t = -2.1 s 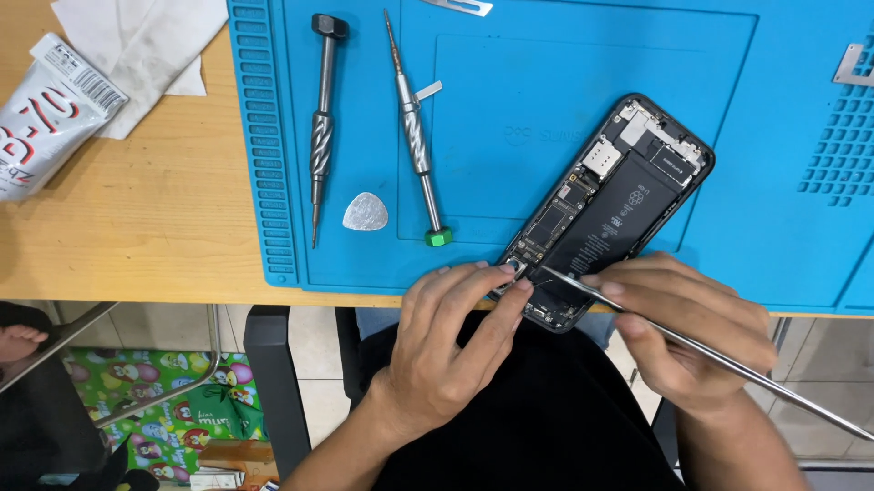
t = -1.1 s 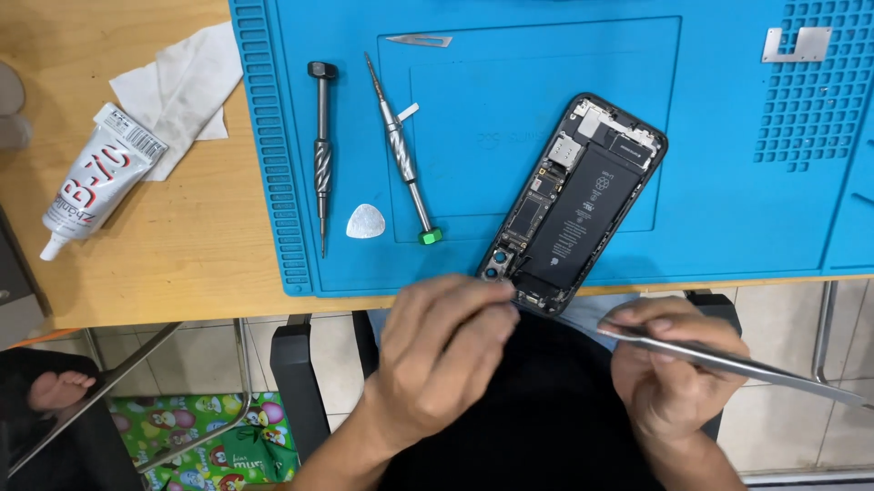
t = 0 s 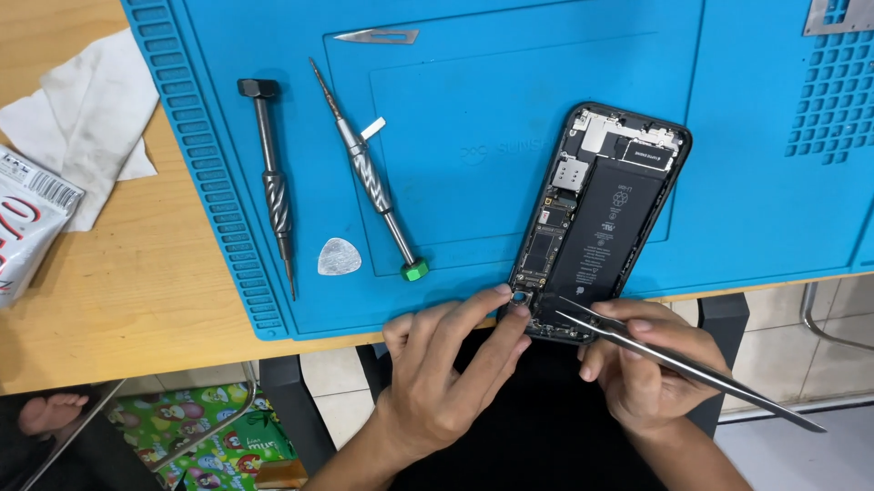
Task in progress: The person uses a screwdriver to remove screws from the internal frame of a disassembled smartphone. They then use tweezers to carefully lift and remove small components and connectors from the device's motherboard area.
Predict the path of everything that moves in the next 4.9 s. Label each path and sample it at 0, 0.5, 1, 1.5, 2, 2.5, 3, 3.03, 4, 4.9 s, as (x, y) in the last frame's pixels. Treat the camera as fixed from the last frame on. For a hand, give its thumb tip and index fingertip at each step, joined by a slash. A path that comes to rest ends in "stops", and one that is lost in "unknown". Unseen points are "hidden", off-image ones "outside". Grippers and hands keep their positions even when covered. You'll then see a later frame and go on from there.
long metal tweezers: (687, 367) (672, 353) (675, 351) (680, 343) (694, 338) (716, 365) (708, 362) (708, 362) (699, 361) (707, 348)
left hand: (526, 327)/(523, 312) (520, 315)/(530, 307) (527, 318)/(532, 307) (523, 319)/(531, 309) (530, 322)/(530, 309) (531, 320)/(529, 310) (529, 320)/(530, 310) (528, 319)/(529, 309) (526, 326)/(521, 311) (515, 293)/(526, 285)
right hand: (633, 344)/(634, 325) (611, 322)/(606, 309) (611, 321)/(604, 307) (612, 315)/(603, 303) (634, 323)/(633, 304) (613, 321)/(615, 315) (592, 318)/(594, 314) (592, 318)/(594, 314) (590, 324)/(592, 313) (607, 314)/(611, 307)

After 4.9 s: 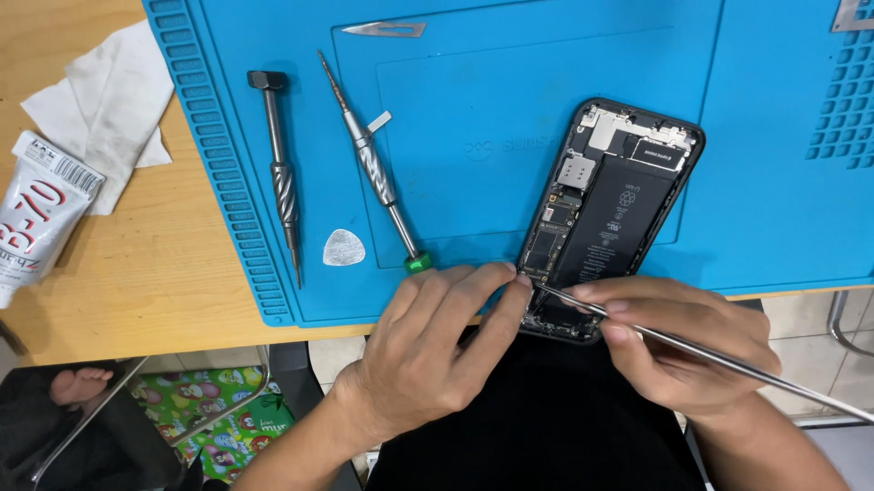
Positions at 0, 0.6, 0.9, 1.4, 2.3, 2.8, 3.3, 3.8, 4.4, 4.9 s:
long metal tweezers: (706, 353) (713, 369) (757, 390) (768, 379) (799, 385) (695, 340) (694, 343) (688, 336) (684, 325) (684, 325)
left hand: (510, 289)/(522, 282) (508, 306)/(523, 296) (508, 309)/(526, 297) (526, 347)/(523, 302) (502, 333)/(525, 322) (494, 324)/(512, 308) (503, 314)/(515, 300) (505, 308)/(520, 293) (513, 311)/(527, 288) (507, 304)/(524, 293)
right hand: (606, 314)/(610, 307) (606, 324)/(602, 317) (741, 396)/(698, 354) (758, 373)/(734, 307) (796, 446)/(723, 363) (656, 355)/(618, 309) (675, 347)/(619, 305) (673, 335)/(610, 306) (656, 317)/(600, 302) (656, 316)/(602, 298)

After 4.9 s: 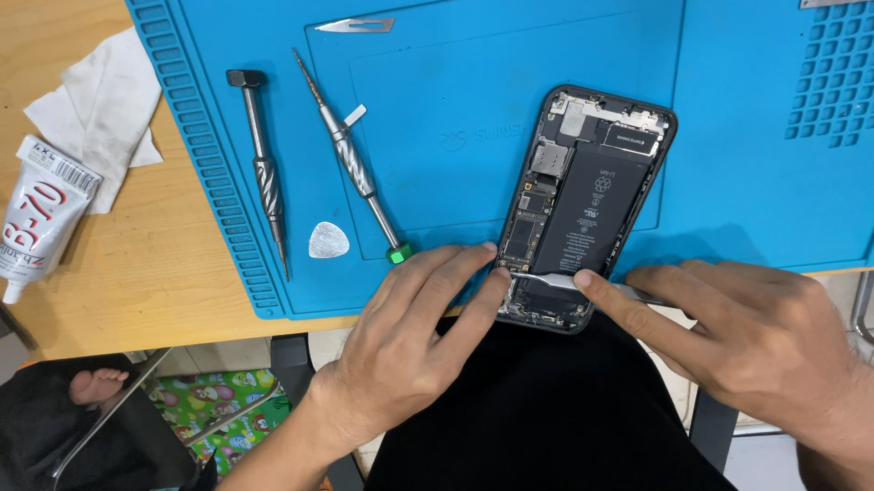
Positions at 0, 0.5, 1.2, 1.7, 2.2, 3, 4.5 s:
opened black smartphone: (582, 210) (582, 210) (582, 210) (582, 210) (582, 210) (582, 210) (523, 218)
long metal tweezers: (672, 306) (676, 318) (728, 271) (732, 268) (739, 263) (751, 259) outside
left hand: (486, 284)/(502, 272) (489, 287)/(501, 273) (489, 287)/(503, 269) (488, 287)/(502, 269) (471, 290)/(503, 268) (454, 301)/(508, 269) (583, 265)/(462, 156)
right hand: (646, 298)/(587, 279) (682, 352)/(616, 291) (684, 266)/(677, 230) (687, 256)/(684, 220) (690, 258)/(689, 215) (699, 253)/(702, 203) outside/(849, 131)

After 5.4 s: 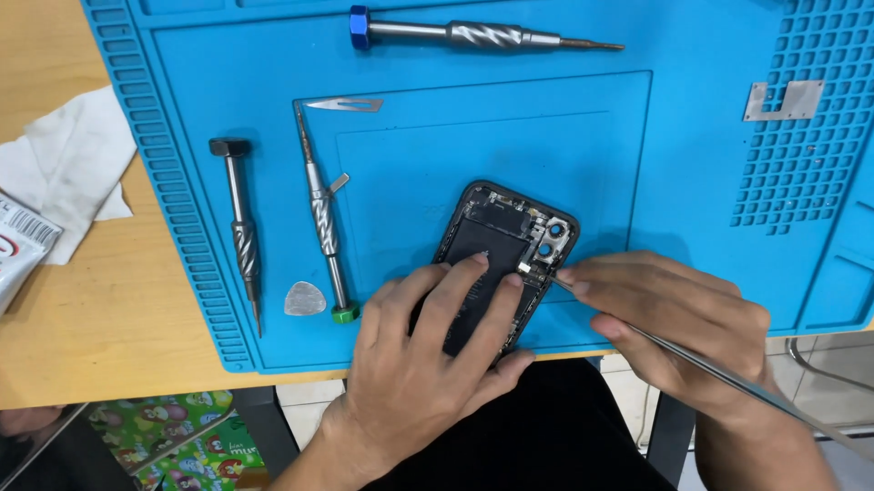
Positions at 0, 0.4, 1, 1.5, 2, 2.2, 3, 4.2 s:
long metal tweezers: (710, 367) (692, 370) (680, 379) (676, 381) (675, 379) (677, 378) (685, 371) (681, 373)
left hand: (536, 352)/(513, 283) (532, 336)/(525, 283) (540, 317)/(544, 275) (539, 337)/(509, 291) (537, 335)/(505, 290) (537, 332)/(509, 289) stops
right hand: (593, 318)/(578, 293) (587, 322)/(574, 297) (582, 328)/(572, 300) (576, 335)/(564, 299) (573, 330)/(565, 301) (576, 333)/(564, 303) (586, 334)/(568, 303) (579, 330)/(566, 301)

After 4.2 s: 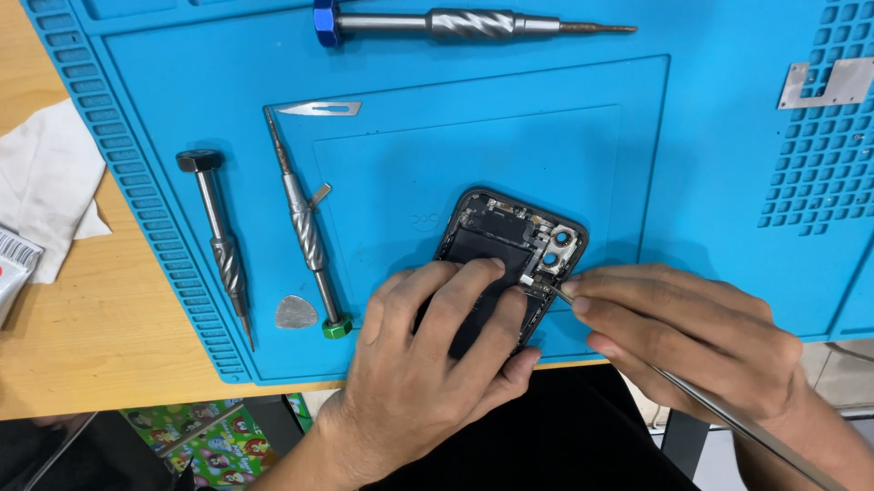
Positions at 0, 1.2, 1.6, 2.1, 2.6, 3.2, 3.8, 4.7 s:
long metal tweezers: (703, 398) (704, 398) (704, 401) (705, 405) (705, 405) (708, 406) (707, 398) (724, 392)

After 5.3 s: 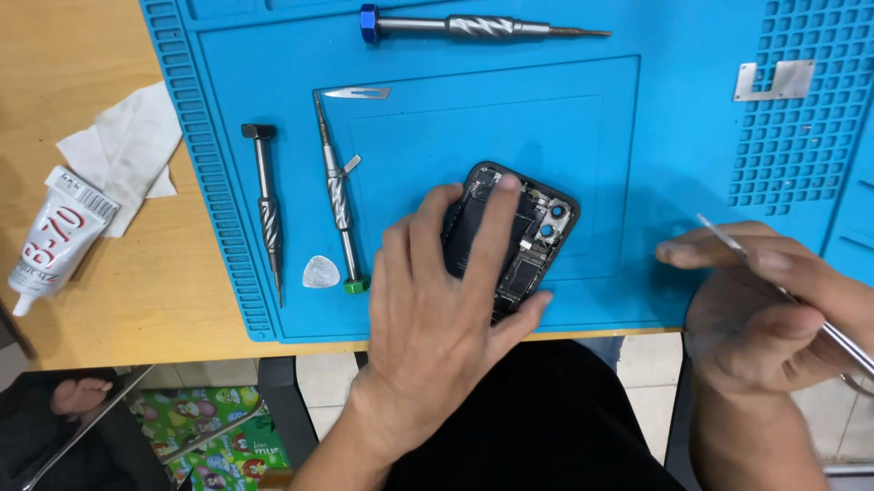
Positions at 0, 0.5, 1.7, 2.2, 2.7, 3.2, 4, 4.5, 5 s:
opened black smartphone: (505, 248) (559, 377) outside outside outside (583, 374) (548, 265) (545, 245) (554, 249)
long metal tweezers: (799, 303) (716, 414) outside outside outside (708, 387) (637, 357) (582, 325) (582, 325)
left hand: (559, 288)/(508, 188) (600, 389)/(494, 307) outside outside outside/(408, 420) (533, 407)/(468, 310) (501, 335)/(461, 246) (491, 320)/(468, 240) (503, 325)/(471, 245)
right hand: (794, 323)/(762, 268) (655, 413)/(649, 311) outside outside outside/(603, 422) (588, 365)/(533, 320) (566, 310)/(576, 265) (529, 285)/(525, 266) (526, 283)/(524, 266)

